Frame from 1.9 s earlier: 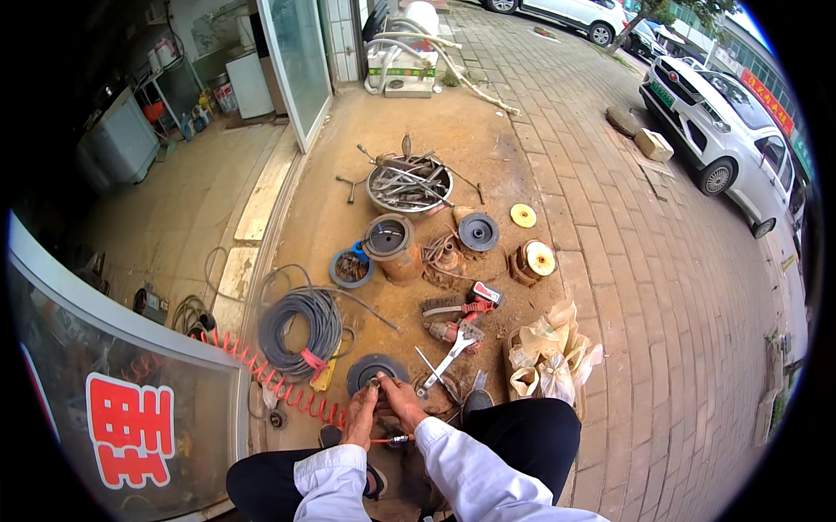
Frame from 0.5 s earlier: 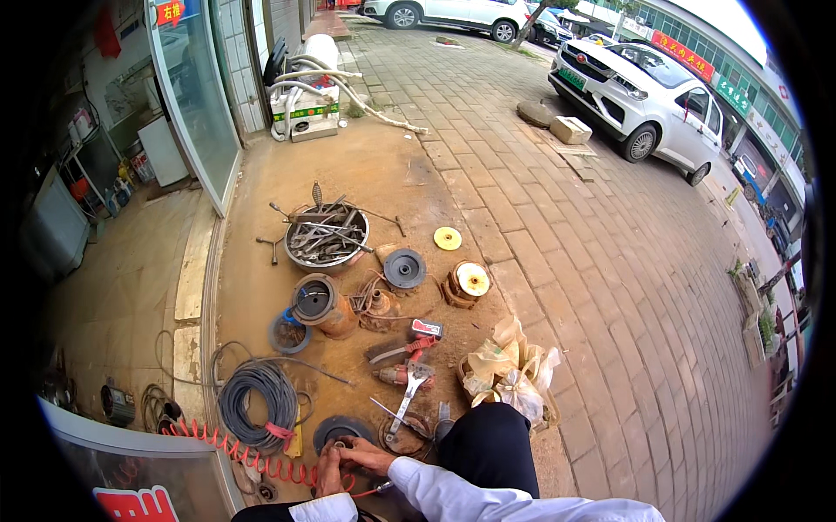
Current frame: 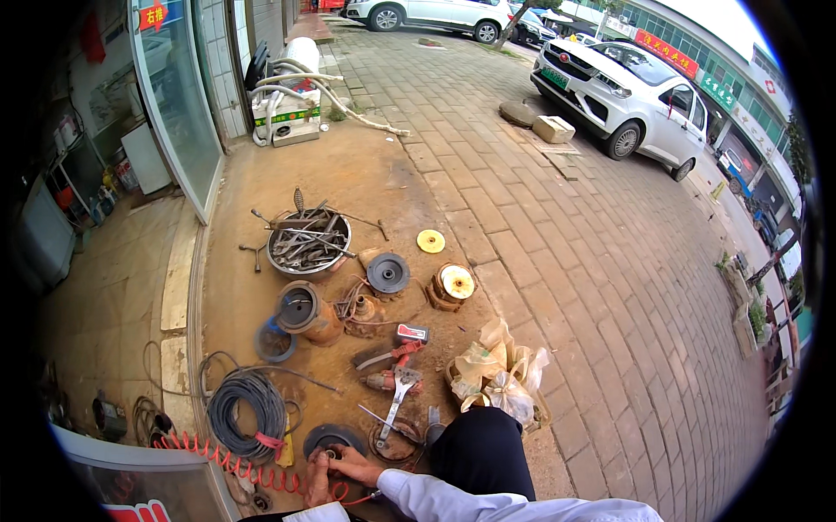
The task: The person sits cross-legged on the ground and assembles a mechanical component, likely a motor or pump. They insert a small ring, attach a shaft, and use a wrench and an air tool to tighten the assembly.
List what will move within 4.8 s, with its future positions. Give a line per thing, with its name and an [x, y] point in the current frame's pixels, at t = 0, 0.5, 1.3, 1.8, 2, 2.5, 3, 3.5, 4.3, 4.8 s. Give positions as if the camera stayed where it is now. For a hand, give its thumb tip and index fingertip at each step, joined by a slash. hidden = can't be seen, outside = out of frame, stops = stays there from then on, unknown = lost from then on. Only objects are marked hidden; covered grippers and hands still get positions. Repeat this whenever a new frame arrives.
left hand: [314, 459]/[323, 452] [318, 458]/[325, 450] [330, 452]/[340, 450] [328, 456]/[330, 450] [331, 454]/[324, 449] [331, 454]/[326, 450] [317, 458]/[319, 451] [338, 458]/[323, 456] [331, 461]/[321, 462] [332, 463]/[321, 466]
right hand: [319, 457]/[323, 450] [319, 458]/[321, 450] [321, 459]/[319, 451] [325, 466]/[327, 451] [327, 464]/[327, 451] [325, 464]/[325, 450] [342, 434]/[340, 449] [345, 433]/[355, 430] [339, 436]/[346, 432] [338, 438]/[347, 432]

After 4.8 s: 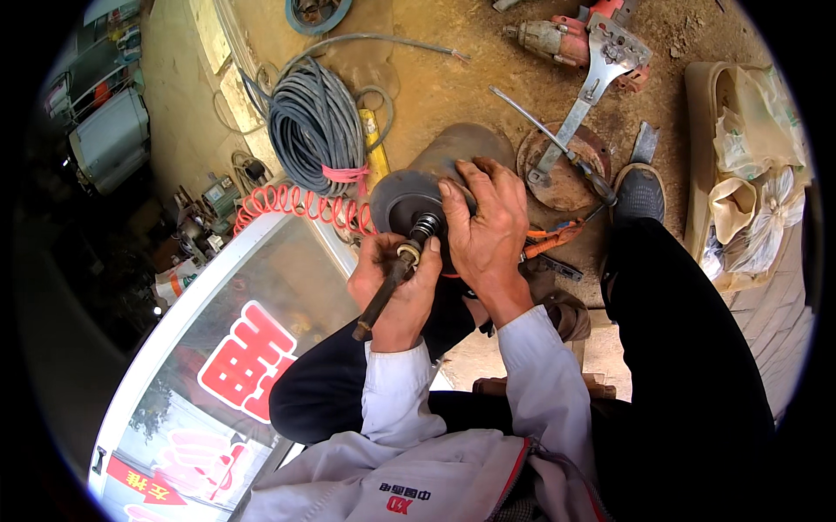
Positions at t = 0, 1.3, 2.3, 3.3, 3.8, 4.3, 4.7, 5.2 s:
left hand: [426, 239]/[406, 246] [381, 259]/[398, 243] [385, 263]/[394, 242] [415, 265]/[407, 245] [420, 266]/[407, 244] [426, 258]/[391, 242] [422, 257]/[400, 243] [416, 258]/[394, 249]
right hand: [442, 187]/[466, 165] [430, 197]/[458, 166] stops

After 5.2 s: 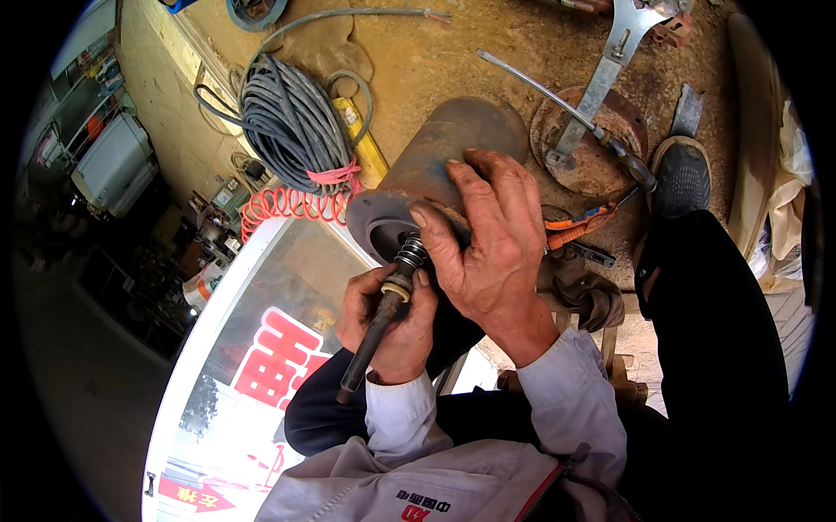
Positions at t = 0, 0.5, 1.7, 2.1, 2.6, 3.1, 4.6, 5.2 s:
spring seal assembly on motor shaft: [409, 260] [412, 256] [405, 266] [392, 230] [420, 256] [406, 247] [422, 246] [424, 250]
left hand: [417, 275]/[390, 268] [421, 278]/[399, 267] [356, 281]/[408, 241] [361, 251]/[421, 187] [367, 273]/[430, 204] [375, 277]/[429, 216] [397, 292]/[422, 253] [401, 293]/[426, 246]
right hand: [418, 215]/[461, 167] [419, 214]/[463, 164] [445, 189]/[475, 147] [369, 256]/[428, 220] [397, 291]/[428, 216] [389, 285]/[419, 204] [420, 248]/[426, 201] [418, 263]/[427, 206]

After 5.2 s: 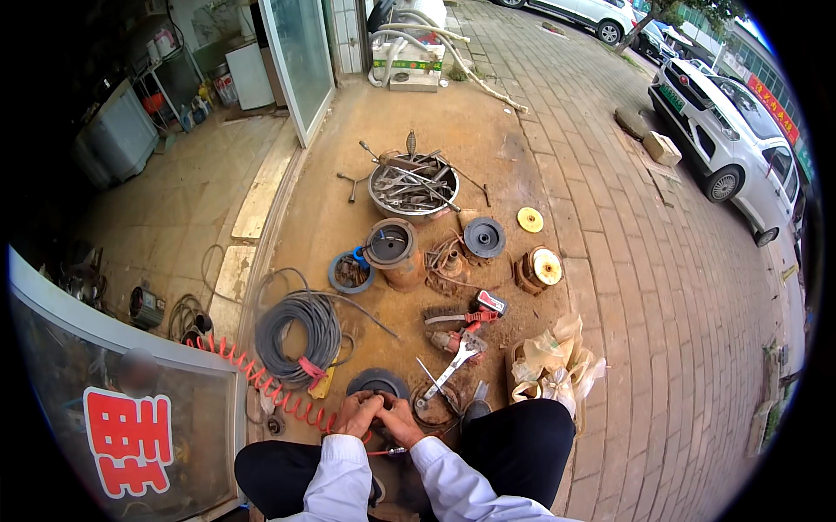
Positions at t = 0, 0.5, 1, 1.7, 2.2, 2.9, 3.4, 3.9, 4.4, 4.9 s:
long silver screwdriver with black handle: [436, 386] [436, 386] [436, 386] [436, 386] [433, 382] [507, 316] [581, 334] [522, 362] [462, 400] [439, 388]
dark worn screwdriver: hidden hidden hidden hidden hidden hidden [331, 475] [320, 452] [308, 423] [315, 419]
left hand: [379, 397]/[380, 397] [380, 394]/[373, 392] [367, 404]/[363, 394] [354, 431]/[354, 430] [405, 461]/[405, 467] [193, 521]/[194, 503] [338, 507]/[332, 506] [349, 481]/[340, 481] [302, 454]/[301, 457] [298, 440]/[290, 440]
right hand: [369, 406]/[370, 396] [368, 405]/[371, 395] [396, 397]/[394, 393] [441, 425]/[442, 420] [456, 404]/[464, 398] [512, 318]/[518, 317] [605, 335]/[617, 337] [562, 374]/[572, 365] [494, 392]/[515, 379] [466, 394]/[476, 384]

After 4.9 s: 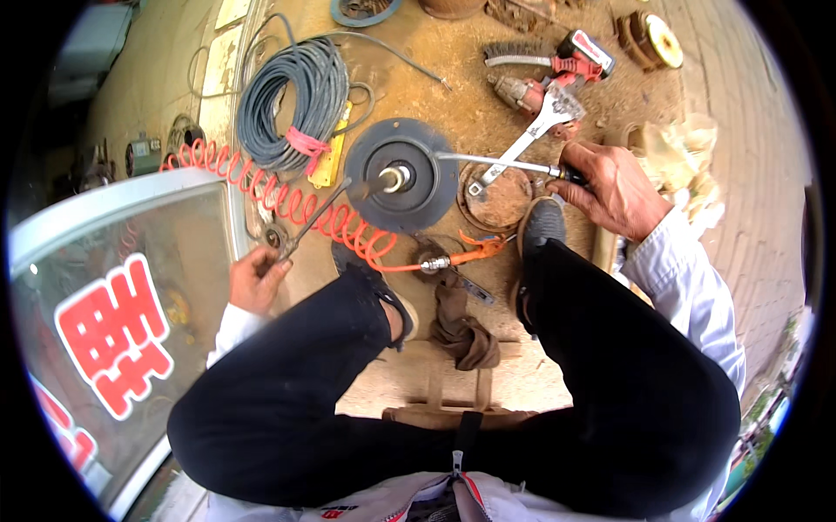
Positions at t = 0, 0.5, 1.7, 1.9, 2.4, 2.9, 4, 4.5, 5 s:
spring seal assembly on motor shaft: [397, 176] [397, 176] [397, 176] [391, 177] [412, 177] [423, 174] [434, 173] [423, 176] [416, 178]
long silver screwdriver with black handle: [520, 164] [493, 154] [466, 158] [446, 164] [468, 172] hidden hidden [469, 173] [458, 163]
dark worn screwdriver: [308, 227] hidden [310, 250] [326, 243] [360, 222] [369, 216] [375, 216] [383, 218] [379, 212]
left hand: [283, 267]/[274, 269] [278, 265]/[277, 270] [292, 262]/[288, 264] [305, 259]/[296, 256] [327, 248]/[318, 240] [337, 244]/[327, 245] [353, 239]/[334, 241] [354, 241]/[338, 240] [346, 235]/[328, 232]
right hand: [557, 187]/[575, 170] [515, 204]/[532, 191] [503, 196]/[521, 182] [504, 191]/[522, 181] [515, 182]/[534, 178] [520, 181]/[538, 176] [529, 183]/[545, 179] [517, 180]/[534, 172] [514, 165]/[533, 149]

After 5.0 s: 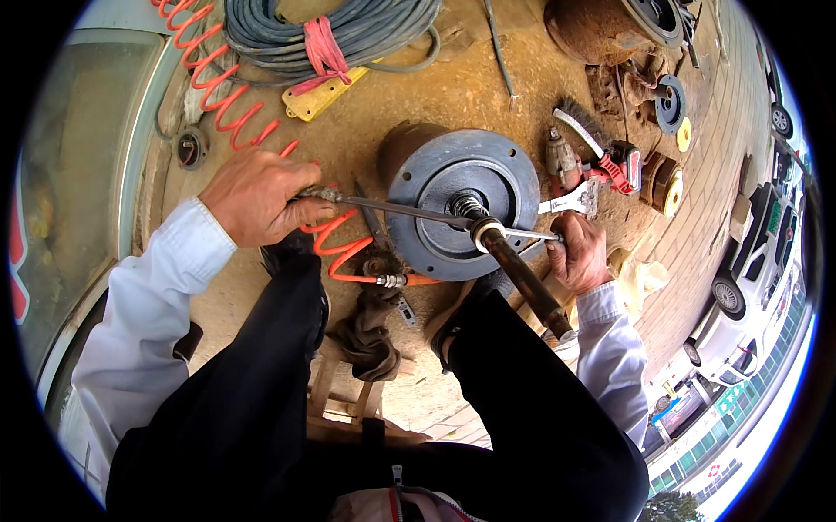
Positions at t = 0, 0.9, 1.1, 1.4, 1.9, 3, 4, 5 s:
spring seal assembly on motor shaft: [472, 211] [469, 213] [469, 211] [466, 212] [463, 224] [473, 219] [441, 211] [434, 211]
long silver screwdriver with black handle: [533, 235] [530, 237] [528, 236] [526, 236] [522, 246] [538, 235] [496, 239] [483, 242]
dark worn screwdriver: [379, 205] [375, 207] [376, 206] [373, 206] [369, 220] [380, 233] [336, 223] [323, 221]
left hand: [326, 216]/[297, 194] [323, 219]/[301, 196] [322, 217]/[302, 195] [326, 218]/[300, 195] [333, 230]/[303, 204] [331, 251]/[309, 227] [318, 236]/[304, 214] [323, 229]/[299, 218]
right hand: [543, 241]/[559, 232] [539, 241]/[555, 233] [539, 242]/[555, 233] [537, 240]/[553, 232] [534, 244]/[551, 235] [558, 242]/[564, 242] [526, 258]/[539, 255] [505, 260]/[527, 259]

